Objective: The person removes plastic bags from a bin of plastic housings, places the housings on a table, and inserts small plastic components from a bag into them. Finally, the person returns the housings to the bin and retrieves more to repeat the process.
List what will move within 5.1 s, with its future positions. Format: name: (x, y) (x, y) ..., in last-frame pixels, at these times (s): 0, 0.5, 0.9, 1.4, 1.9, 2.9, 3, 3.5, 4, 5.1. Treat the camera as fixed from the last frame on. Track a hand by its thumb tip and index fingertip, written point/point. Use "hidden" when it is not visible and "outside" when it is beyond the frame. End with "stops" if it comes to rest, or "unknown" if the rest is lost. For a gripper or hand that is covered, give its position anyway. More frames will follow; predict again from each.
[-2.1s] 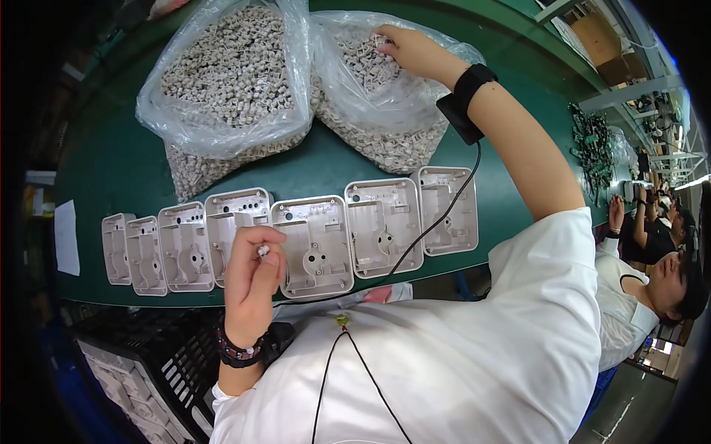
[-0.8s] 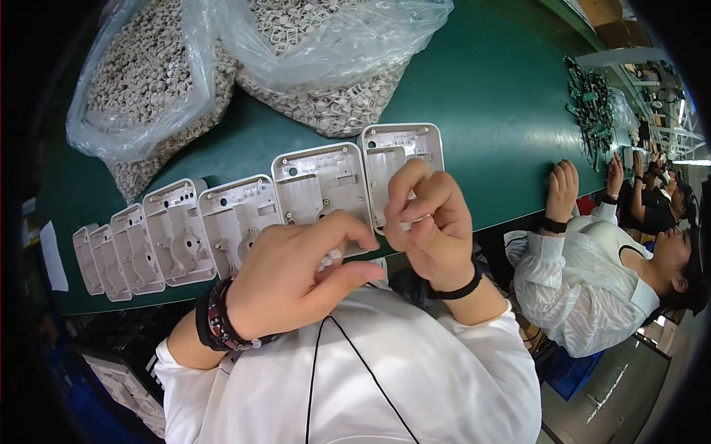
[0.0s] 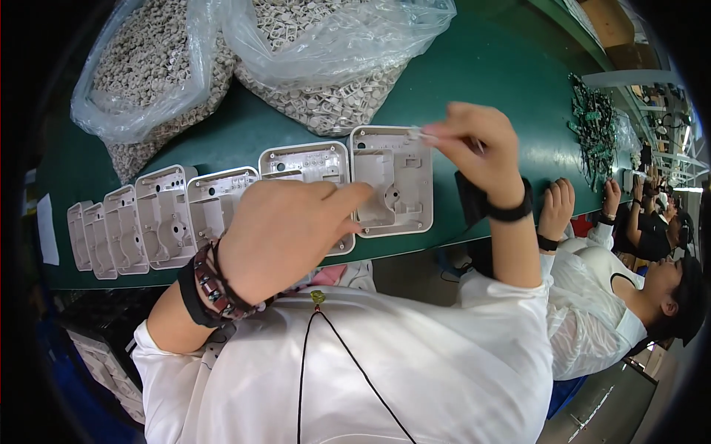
handful of small white plastic buttons: hidden hidden hidden (253, 236) hidden hidden hidden hidden (155, 265) hidden
handful of small white plastic clips: (472, 142) (418, 163) (362, 187) (284, 225) (267, 221) (231, 213) (219, 229) (191, 242) hidden hidden
left hand: (351, 230)/(358, 204) (316, 229)/(353, 201) (315, 226)/(340, 196) (274, 246)/(274, 235) (262, 239)/(254, 217) (227, 254)/(217, 218) (214, 251)/(203, 216) (192, 257)/(180, 247) (175, 265)/(173, 250) (192, 262)/(182, 235)
right hand: (422, 152)/(426, 151) (380, 151)/(375, 148) (383, 146)/(355, 138) (268, 242)/(249, 205) (292, 181)/(279, 172) (218, 160)/(203, 169) (202, 161)/(191, 179) (170, 191)/(171, 210) (180, 262)/(163, 247) (219, 200)/(215, 196)

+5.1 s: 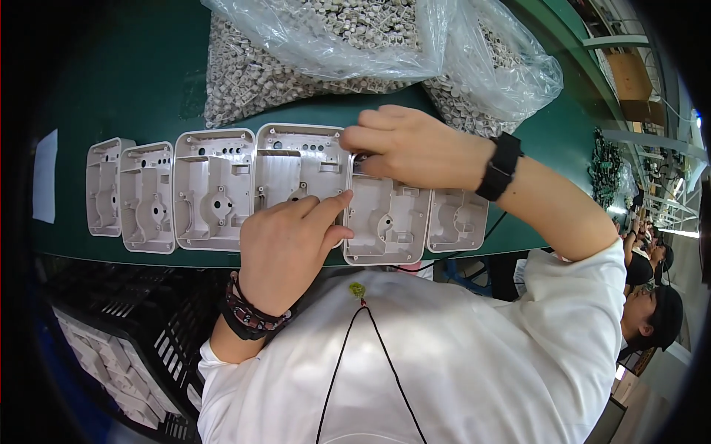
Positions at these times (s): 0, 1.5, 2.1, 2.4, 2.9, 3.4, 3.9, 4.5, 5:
white plastic housing: (106, 188) (100, 196) (184, 222) (192, 205) stops
white plastic housing: (148, 198) (140, 212) (260, 225) (278, 207) stops
white plastic housing: (214, 190) (200, 199) (341, 206) (364, 213) stops
white plastic housing: (301, 174) (279, 193) (434, 201) (452, 237) stops
white plastic housing: (387, 216) (545, 204) (551, 192) stops
white plastic housing: (458, 218) (573, 197) stops
left hand: (347, 235)/(342, 200) (83, 202)/(81, 218) (155, 219)/(144, 234) (463, 209)/(438, 188) (501, 214)/(484, 205) (459, 233)/(441, 237) (421, 243)/(415, 222) (386, 180)/(397, 155) (438, 207)/(428, 182)
right hand: (390, 172)/(381, 166) (565, 208)/(571, 207) (524, 206)/(518, 192) (519, 218)/(511, 211) (532, 207)/(517, 157) (490, 240)/(499, 227) (450, 173)/(440, 166) (440, 199)/(430, 183) (434, 219)/(440, 205)

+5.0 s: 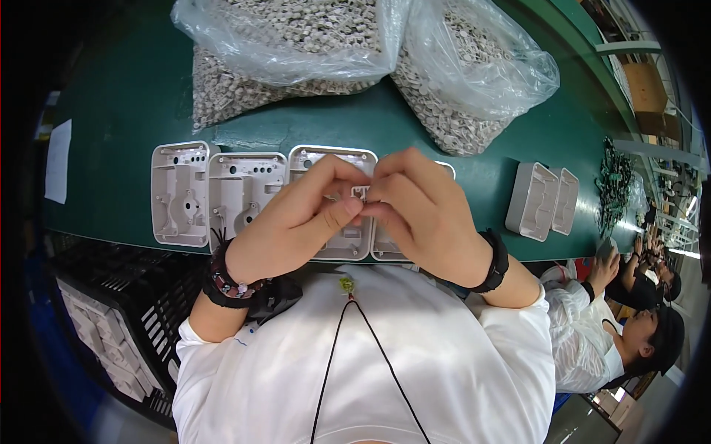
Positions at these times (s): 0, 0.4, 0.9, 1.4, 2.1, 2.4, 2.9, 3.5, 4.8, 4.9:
handful of small white plastic buttons: hidden hidden hidden (248, 206) (248, 195) (259, 177) hidden hidden (210, 195) (205, 188)
handful of small white plastic clips: hidden hidden hidden hidden hidden (322, 176) (336, 182) hidden hidden hidden
left hand: (359, 204)/(365, 179) (364, 213)/(367, 190) (306, 171)/(307, 154) (225, 137)/(282, 149) (177, 148)/(281, 111) (263, 174)/(278, 156) (274, 192)/(259, 172) (224, 197)/(227, 189) (189, 198)/(220, 166) (212, 198)/(212, 173)
right hand: (368, 217)/(368, 202) (399, 212)/(405, 201) (422, 173)/(423, 169) (416, 169)/(404, 147) (276, 206)/(272, 183) (297, 184)/(277, 167) (296, 186)/(281, 177) (334, 168)/(335, 161) (233, 212)/(216, 201) (226, 205)/(209, 195)

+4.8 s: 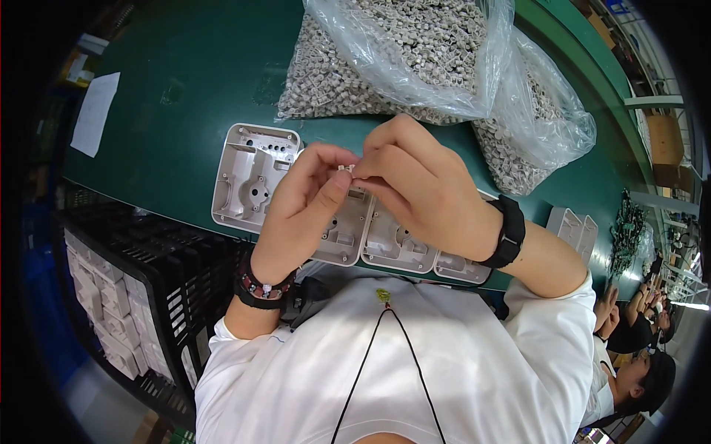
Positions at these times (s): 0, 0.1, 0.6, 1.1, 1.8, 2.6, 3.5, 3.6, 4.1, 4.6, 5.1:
white plastic housing: (250, 178) (250, 178) (250, 178) (250, 178) (250, 178) (250, 178) (250, 178) (250, 178) (250, 178) (257, 189) (264, 167)
white plastic housing: (342, 225) (342, 225) (342, 225) (342, 225) (342, 225) (342, 225) (342, 225) (342, 225) (342, 225) (342, 225) (335, 195)
white plastic housing: (398, 239) (398, 239) (398, 239) (398, 239) (398, 239) (398, 239) (398, 239) (398, 239) (398, 239) (398, 239) (416, 209)
white plastic housing: (462, 264) (462, 264) (462, 264) (462, 264) (462, 264) (462, 264) (462, 264) (462, 264) (462, 264) (462, 264) (485, 213)
handful of small white plastic buttons: (344, 170) (333, 162) hidden hidden (235, 176) hidden hidden hidden hidden hidden hidden
left hand: (332, 165)/(352, 147) (342, 174)/(342, 151) (280, 173)/(268, 152) (221, 182)/(212, 181) (240, 181)/(233, 182) (237, 193)/(237, 180) (225, 179)/(211, 170) (224, 179)/(200, 167) (236, 183)/(216, 166) (231, 180)/(219, 163) (237, 159)/(230, 139)
right hand: (363, 192)/(361, 176) (357, 184)/(354, 169) (336, 167)/(335, 162) (344, 169)/(349, 165) (357, 175)/(350, 168) (256, 199)/(252, 185) (261, 173)/(259, 166) (266, 161)/(266, 156) (275, 150)/(273, 146) (301, 178)/(279, 164) (456, 258)/(457, 219)

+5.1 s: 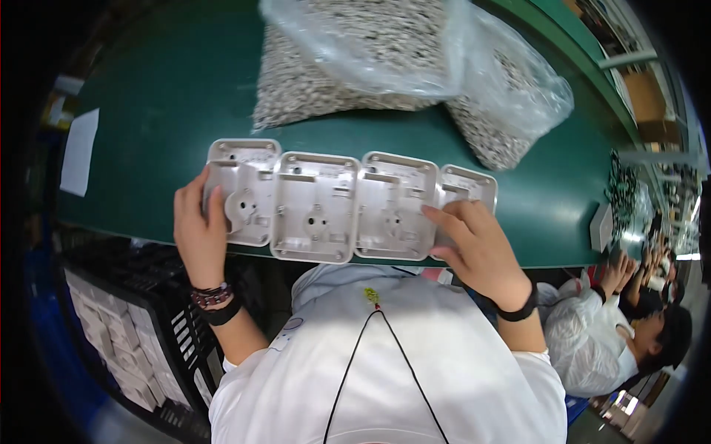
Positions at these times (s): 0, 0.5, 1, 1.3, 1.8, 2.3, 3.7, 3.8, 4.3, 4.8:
white plastic housing: (242, 193) (292, 204) (374, 188) (365, 188) (360, 194) stops
white plastic housing: (315, 208) (372, 218) (438, 208) stops
white plastic housing: (396, 206) (445, 214) (492, 209) (497, 203) (495, 209) stops
white plastic housing: (467, 198) (496, 210) (523, 210) (539, 208) (532, 214) stops
left hand: (216, 190)/(206, 173) (248, 193)/(241, 186) (328, 179)/(321, 169) (316, 174)/(308, 162) (302, 213)/(295, 195) (301, 200)/(294, 178) (315, 194)/(309, 170) unknown
right hand: (443, 247)/(436, 209) (474, 261)/(479, 217) (524, 247)/(528, 208) (560, 130)/(558, 102) (475, 63)/(472, 55) (483, 46)/(480, 42) (463, 54)/(471, 50) (462, 55)/(468, 51) (496, 39)/(497, 49) (487, 54)/(488, 56)

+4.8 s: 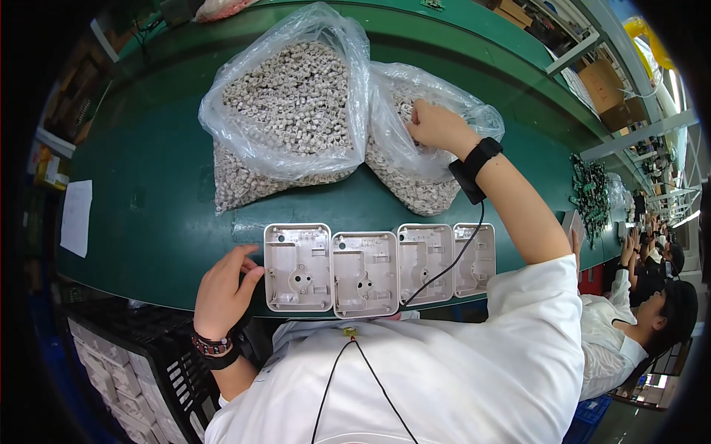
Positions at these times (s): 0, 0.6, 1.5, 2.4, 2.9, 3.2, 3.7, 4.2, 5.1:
handful of small white plastic clips: hidden hidden hidden hidden (351, 274) (334, 283) (315, 284) (317, 289) hidden
left hand: (258, 270)/(253, 251) (288, 229)/(320, 230) (399, 298)/(400, 303) (385, 292)/(399, 266) (362, 247)/(373, 232) (312, 229)/(352, 219) (282, 241)/(334, 226) (293, 250)/(328, 230) (329, 299)/(328, 281)
right hand: (411, 118)/(415, 118) (361, 222)/(365, 210) (442, 280)/(444, 269) (422, 242)/(418, 239) (408, 259)/(400, 253) (355, 280)/(349, 270) (343, 280)/(338, 271) (344, 284)/(337, 277) (359, 255)/(353, 251)

